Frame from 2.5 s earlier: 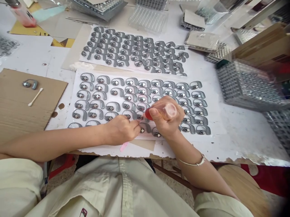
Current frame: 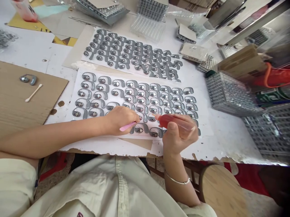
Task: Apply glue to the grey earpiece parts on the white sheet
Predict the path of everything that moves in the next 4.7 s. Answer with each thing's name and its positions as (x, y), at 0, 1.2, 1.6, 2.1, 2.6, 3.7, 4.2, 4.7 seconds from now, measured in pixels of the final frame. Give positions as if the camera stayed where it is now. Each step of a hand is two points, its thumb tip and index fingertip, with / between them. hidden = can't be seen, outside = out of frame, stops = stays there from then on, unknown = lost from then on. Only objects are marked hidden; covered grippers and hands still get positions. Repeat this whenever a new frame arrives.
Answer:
red glue squeeze bottle: (174, 123) (164, 128) (162, 130) (163, 130) (163, 130) (160, 129) (159, 129) hidden
pink tweezers: (129, 126) (128, 126) (129, 125) (129, 124) (128, 119) (129, 115) stops
left hand: (131, 122)/(135, 126) (132, 122)/(136, 125) (132, 122)/(136, 125) (132, 121)/(137, 125) (134, 120)/(138, 122) (134, 118)/(138, 121) (133, 118)/(138, 121) (137, 119)/(140, 121)
right hand: (169, 125)/(173, 120) (156, 124)/(162, 123) (152, 127)/(160, 123) (153, 126)/(161, 125) (153, 127)/(160, 125) (152, 125)/(157, 125) (151, 126)/(156, 125) unknown

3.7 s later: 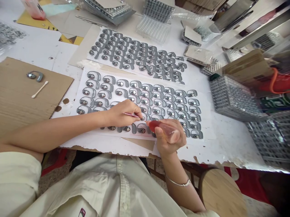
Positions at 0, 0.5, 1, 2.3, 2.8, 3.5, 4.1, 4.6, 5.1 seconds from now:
red glue squeeze bottle: (163, 130) (163, 130) hidden (168, 105) (165, 105) (166, 106) (167, 107) stops
pink tweezers: (132, 115) (132, 115) (134, 117) (128, 130) (129, 129) (129, 129) stops
left hand: (137, 118)/(141, 121) (136, 118)/(141, 121) (140, 119)/(143, 121) (140, 116)/(137, 117) (138, 116)/(136, 118) stops

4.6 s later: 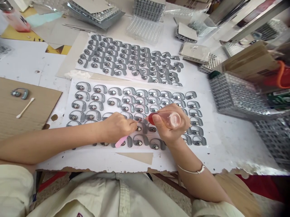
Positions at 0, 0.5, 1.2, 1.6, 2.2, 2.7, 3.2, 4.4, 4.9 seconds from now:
red glue squeeze bottle: (164, 119) (162, 120) (161, 121) (161, 121) (160, 122) (159, 122) (158, 122) (222, 105) (199, 104)
pink tweezers: (122, 140) (122, 140) (123, 135) (124, 131) (124, 125) (123, 122) (123, 117) (125, 109) (116, 94)
grey ear-hook earpiece: (140, 118) (140, 118) (140, 118) (140, 118) (140, 118) (140, 118) (140, 118) (140, 117) (135, 114)
left hand: (131, 128)/(129, 128) (131, 128)/(129, 128) (129, 125)/(131, 126) (129, 125)/(133, 126) (130, 124)/(135, 126) (131, 123)/(134, 124) (132, 120)/(134, 122) (136, 116)/(136, 116) (132, 100)/(128, 106)
right hand: (153, 114)/(159, 119) (151, 114)/(157, 117) (150, 116)/(155, 119) (150, 116)/(155, 119) (149, 117)/(154, 120) (148, 117)/(153, 121) (148, 117)/(152, 121) (245, 87)/(204, 104) (232, 86)/(199, 103)

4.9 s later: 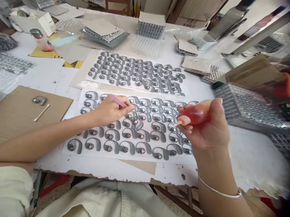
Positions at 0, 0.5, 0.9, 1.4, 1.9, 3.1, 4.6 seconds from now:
red glue squeeze bottle: (197, 115) (230, 118) (244, 124) (234, 121) (232, 120) (219, 115) (168, 111)
pink tweezers: (120, 102) (138, 119) (137, 119) (142, 124) (139, 118) (142, 126) (126, 137)
grey ear-hook earpiece: (137, 122) (137, 124) (137, 123) (145, 125) stops
left hand: (135, 108)/(131, 114) (135, 125)/(139, 122) (136, 125)/(136, 123) (144, 129)/(137, 128) (142, 125)/(138, 119) (138, 129)/(137, 126) (136, 122)/(137, 124)
right hand: (224, 99)/(198, 113) (275, 108)/(221, 118) outside/(233, 124) (281, 109)/(226, 120) (280, 109)/(226, 120) (252, 102)/(216, 116) (163, 107)/(163, 108)

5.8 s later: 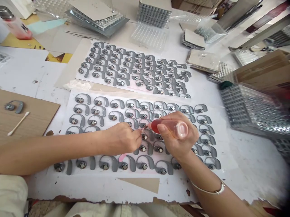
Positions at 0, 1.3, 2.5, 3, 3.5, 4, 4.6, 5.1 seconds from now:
red glue squeeze bottle: (169, 128) (170, 129) (172, 131) (172, 132) (172, 133) (172, 133) (170, 135) (170, 136)
pink tweezers: (123, 156) (123, 156) (124, 154) (124, 153) (126, 147) (127, 140) (127, 134) (126, 131)
right hand: (157, 123)/(161, 124) (159, 123)/(163, 125) (159, 125)/(165, 127) (160, 126)/(164, 127) (160, 127)/(164, 130) (159, 127)/(164, 129) (159, 129)/(162, 131) (159, 130)/(162, 132)

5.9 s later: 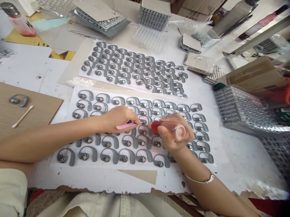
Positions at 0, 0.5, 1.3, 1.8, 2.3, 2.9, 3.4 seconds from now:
red glue squeeze bottle: (167, 130) (166, 129) outside (256, 158) (255, 168) (254, 182) hidden
pink tweezers: (128, 126) (128, 126) (128, 121) (135, 84) (133, 85) (129, 87) (124, 93)
white sheet of grey earpieces: (140, 128) (140, 128) (140, 128) (140, 128) (141, 129) (133, 129) (135, 139)
left hand: (135, 126)/(139, 127) (135, 126)/(139, 127) (140, 121)/(141, 122) (143, 89)/(142, 89) (142, 90)/(138, 90) (141, 95)/(134, 94) (136, 99)/(131, 98)
right hand: (158, 124)/(160, 126) (156, 124)/(159, 124) outside (272, 150)/(255, 155) unknown

